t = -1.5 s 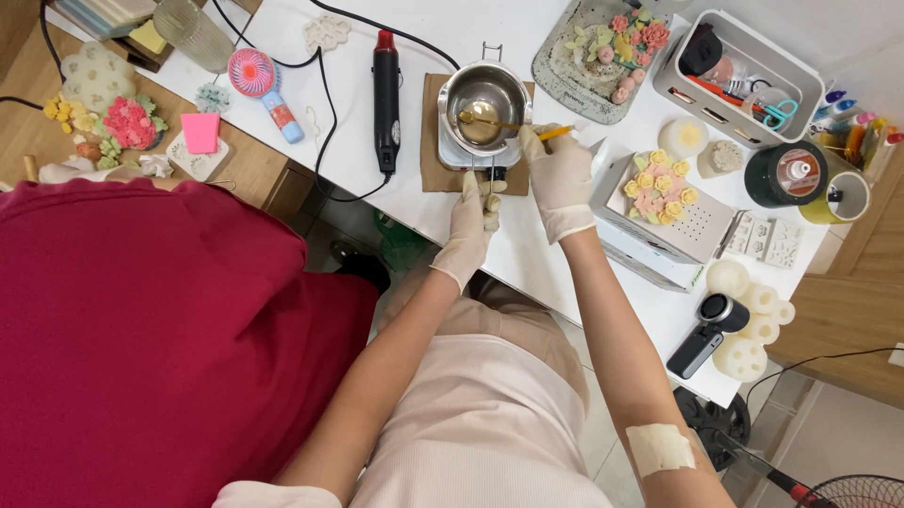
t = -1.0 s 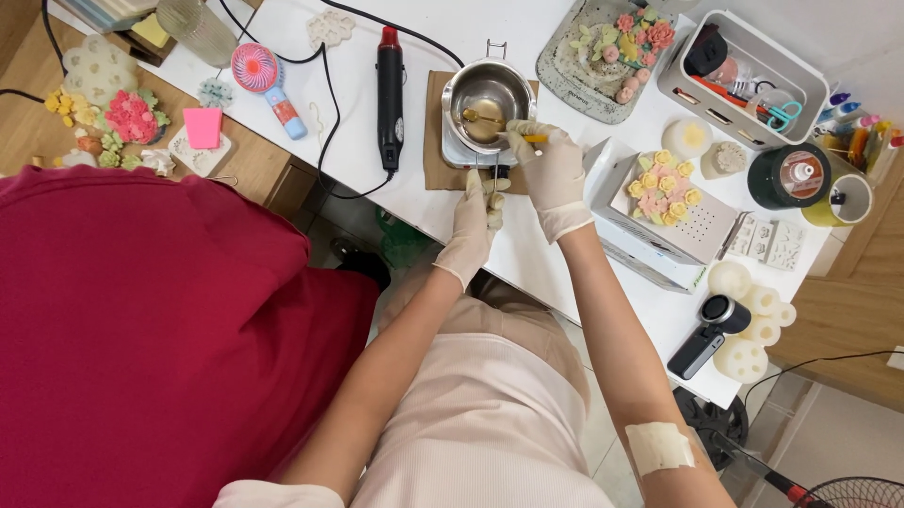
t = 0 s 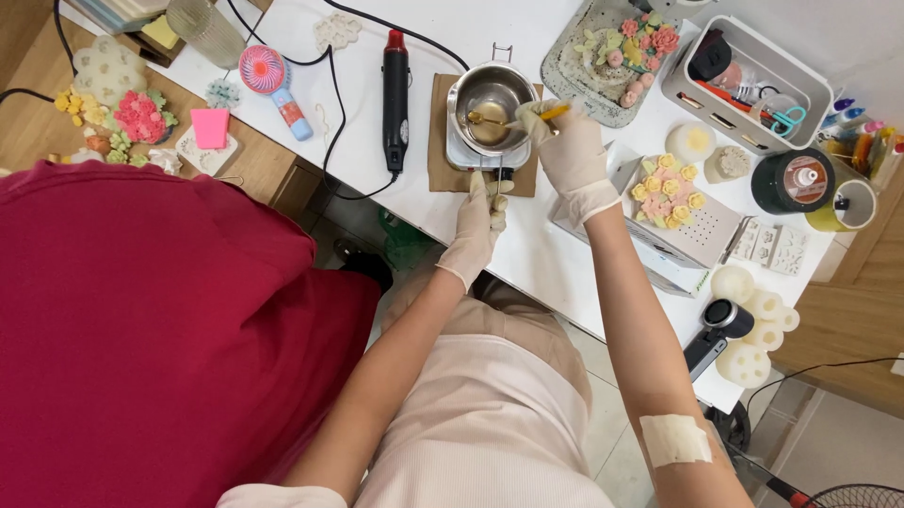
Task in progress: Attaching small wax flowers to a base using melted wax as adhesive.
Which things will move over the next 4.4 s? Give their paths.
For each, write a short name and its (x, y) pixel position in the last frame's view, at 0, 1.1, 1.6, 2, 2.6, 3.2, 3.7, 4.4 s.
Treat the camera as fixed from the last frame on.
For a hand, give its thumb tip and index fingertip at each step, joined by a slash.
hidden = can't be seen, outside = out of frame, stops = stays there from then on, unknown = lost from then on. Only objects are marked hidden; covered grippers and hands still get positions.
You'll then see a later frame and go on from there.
steel melting pot with wire handle: (494, 109) (494, 107) (507, 106) (524, 107) (511, 115) stops
small gold spoon: (500, 123) (508, 124) (522, 134) stops
yellow sculpting tool: (555, 111) (576, 148) (606, 293) (724, 319) (789, 297) (789, 279) (749, 284) (725, 288)
round candle decorated with yellow and pink wax flowers: (667, 192) (667, 192) (667, 192) (667, 192) (667, 192) (667, 192) (668, 210) (670, 210)
left hand: (476, 173)/(506, 189) (478, 172)/(509, 189) (483, 168)/(510, 188) (491, 158)/(502, 180) (635, 150)/(617, 147) (715, 128)/(708, 160) (699, 136)/(696, 165) (682, 147)/(682, 174)
right hand: (523, 115)/(524, 108) (539, 138)/(546, 153) (601, 276)/(603, 264) (706, 297)/(733, 286) (783, 269)/(800, 259) (773, 254)/(801, 243) (737, 260)/(759, 249) (709, 260)/(739, 258)

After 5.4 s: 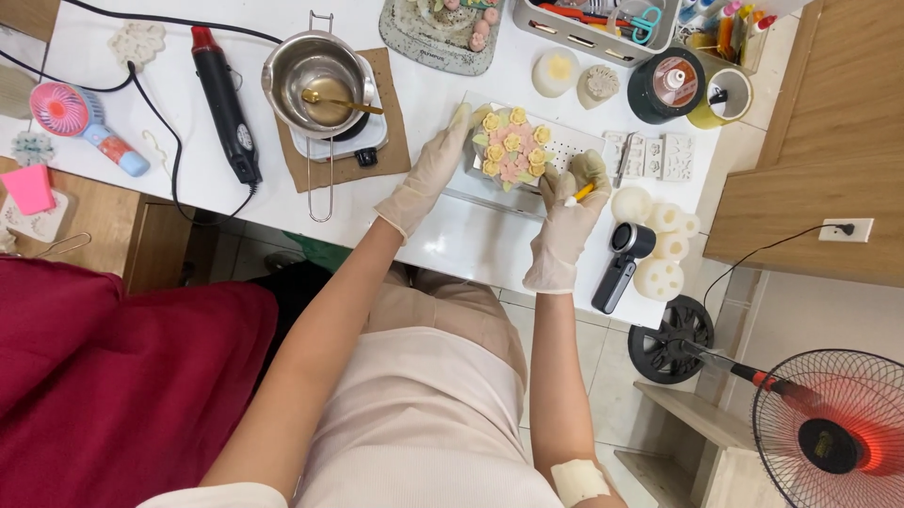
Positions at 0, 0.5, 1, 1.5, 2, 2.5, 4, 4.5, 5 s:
yellow sculpting tool: (583, 192) (584, 185) (585, 176) (575, 202) (553, 230) (557, 229) (573, 153) (590, 139) (588, 141)
left hand: (459, 121)/(468, 114) (456, 124)/(469, 119) (457, 143)/(470, 126) (455, 155)/(458, 131) (455, 123)/(477, 118) (454, 135)/(479, 127) (405, 30)/(407, 26) outside outside/(402, 8)
right hand: (568, 176)/(590, 158) (570, 168)/(591, 150) (571, 159)/(591, 141) (561, 182)/(590, 164) (541, 212)/(564, 195) (545, 207)/(570, 194) (579, 160)/(575, 136) (596, 141)/(588, 127) (596, 139)/(607, 120)

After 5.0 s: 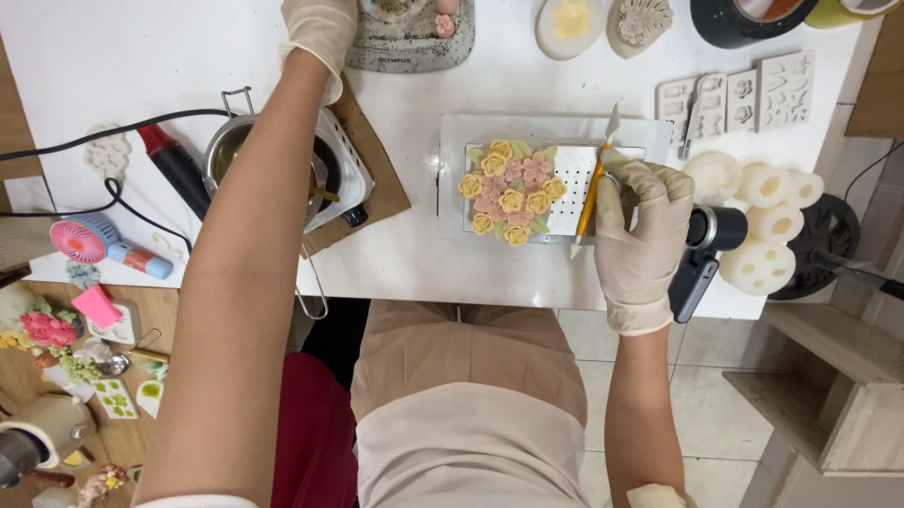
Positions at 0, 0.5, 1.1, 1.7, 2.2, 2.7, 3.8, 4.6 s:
yellow sculpting tool: (593, 190) (602, 189) (644, 225) (620, 247) (590, 327) stops
small pale green wax leaf: hidden hidden (307, 229) (418, 318) (461, 324) (486, 332) (543, 342) (521, 227)
left hand: outside/(340, 11) (339, 7)/(344, 25) (314, 229)/(307, 199) (398, 312)/(421, 289) (410, 306)/(465, 288) (461, 326)/(506, 305) (489, 350)/(505, 317) (469, 329)/(483, 305)
right hand: (604, 187)/(615, 165) (601, 193)/(648, 162) (638, 235)/(656, 221) (615, 252)/(633, 235) (631, 294)/(641, 272) (509, 373)/(508, 344) (553, 349)/(554, 330) (528, 236)/(532, 214)

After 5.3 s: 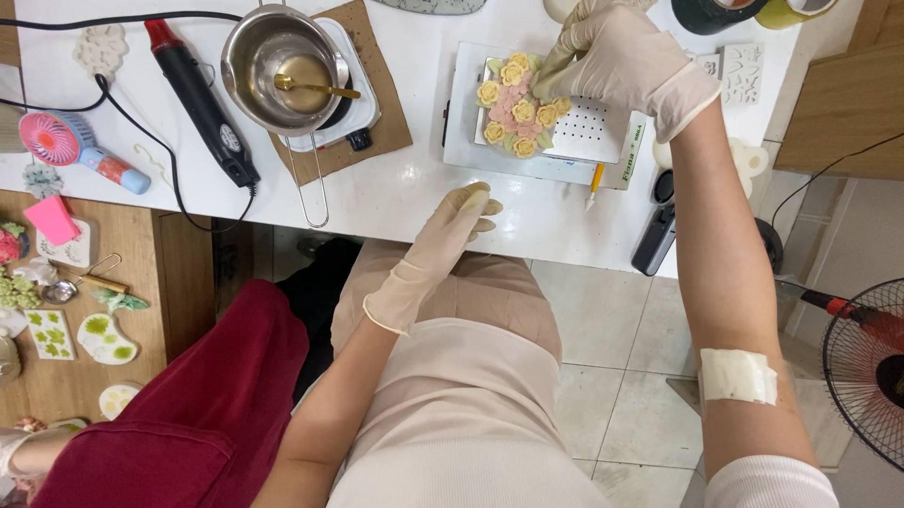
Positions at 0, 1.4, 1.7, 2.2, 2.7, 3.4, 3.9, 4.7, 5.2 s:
steel melting pot with wire handle: (284, 71) (284, 71) (284, 71) (284, 71) (284, 71) (284, 71) (275, 92) (344, 161) (415, 153)
small gold spoon: (316, 87) (316, 87) (316, 87) (316, 87) (316, 87) (316, 87) (316, 87) (370, 165) (437, 181)
round candle decorated with yellow and pink wax flowers: (520, 106) (513, 107) (512, 114) (503, 117) (493, 113) (511, 117) stops
small pale green wax leaf: (538, 87) (588, 107) (566, 121) stops
left hand: (478, 199)/(486, 192) (552, 142)/(459, 85) (548, 161)/(454, 86) (509, 172)/(413, 91) (481, 168)/(445, 112) (490, 167)/(481, 102) (297, 173)/(243, 147) (344, 243)/(368, 273) (415, 237)/(426, 266)
right hand: (542, 100)/(546, 79) (587, 94)/(594, 89) (594, 88)/(606, 70) (555, 49)/(541, 39) (554, 57)/(540, 42) (577, 63)/(568, 54) (655, 121)/(653, 82) (405, 187)/(432, 154) (497, 168)/(496, 155)

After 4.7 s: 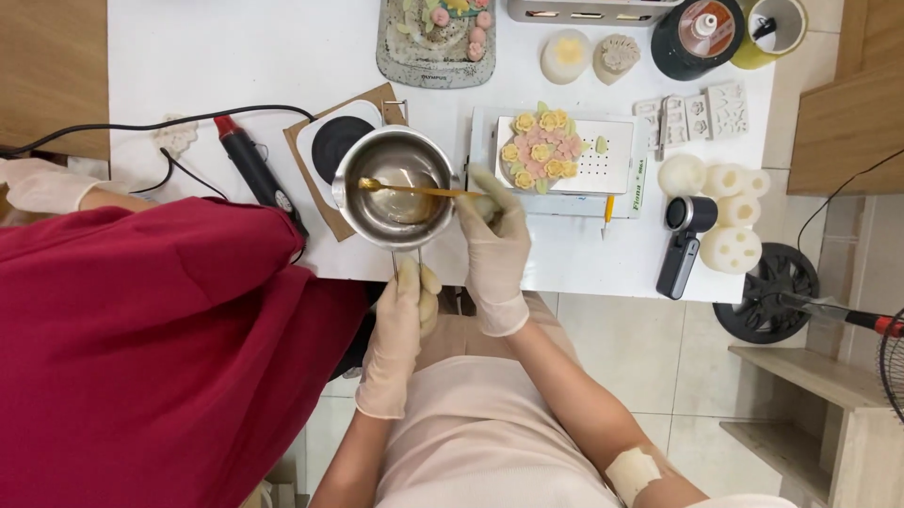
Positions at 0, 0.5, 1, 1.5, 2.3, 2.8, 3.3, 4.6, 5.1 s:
steel melting pot with wire handle: (397, 188) (460, 176) (499, 144) (506, 132) (452, 125) (450, 127) (452, 127) (447, 122) (352, 110)
small gold spoon: (417, 190) (480, 202) (564, 150) (571, 151) (592, 162) (591, 163) (587, 164) (483, 156) (356, 109)
left hand: (405, 260)/(427, 287) (469, 251)/(480, 277) (501, 211)/(506, 226) (506, 203)/(507, 215) (468, 197)/(477, 211) (468, 200)/(476, 213) (470, 201)/(476, 214) (466, 200)/(477, 218) (381, 170)/(407, 196)
right hand: (458, 204)/(480, 174) (544, 180)/(543, 168) (662, 119)/(638, 143) (676, 96)/(638, 119) (695, 115)/(656, 133) (692, 117)/(651, 139) (686, 128)/(662, 148) (569, 106)/(552, 104) (595, 126)/(617, 72)

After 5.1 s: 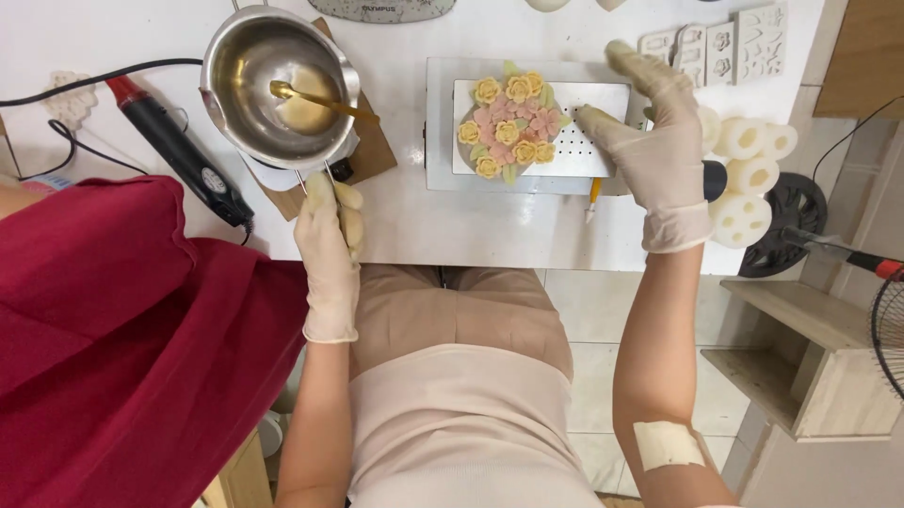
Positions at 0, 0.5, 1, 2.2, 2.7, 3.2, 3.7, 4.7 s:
steel melting pot with wire handle: (280, 89) (237, 88) (239, 87) (240, 85) (242, 87) stops
small pale green wax leaf: (579, 113) (604, 72) (536, 111) (534, 117) (534, 121) (540, 130) stops
left hand: (315, 178)/(352, 205) (278, 164)/(316, 178) (284, 162)/(322, 174) (289, 161)/(323, 174) (291, 160)/(323, 174) (291, 161)/(327, 171) stops
right hand: (581, 118)/(612, 50) (611, 70)/(614, 60) (540, 107)/(545, 96) (541, 115)/(546, 93) (534, 120)/(547, 99) (587, 155)/(578, 169) (557, 176)/(560, 172) (533, 159)/(562, 142)

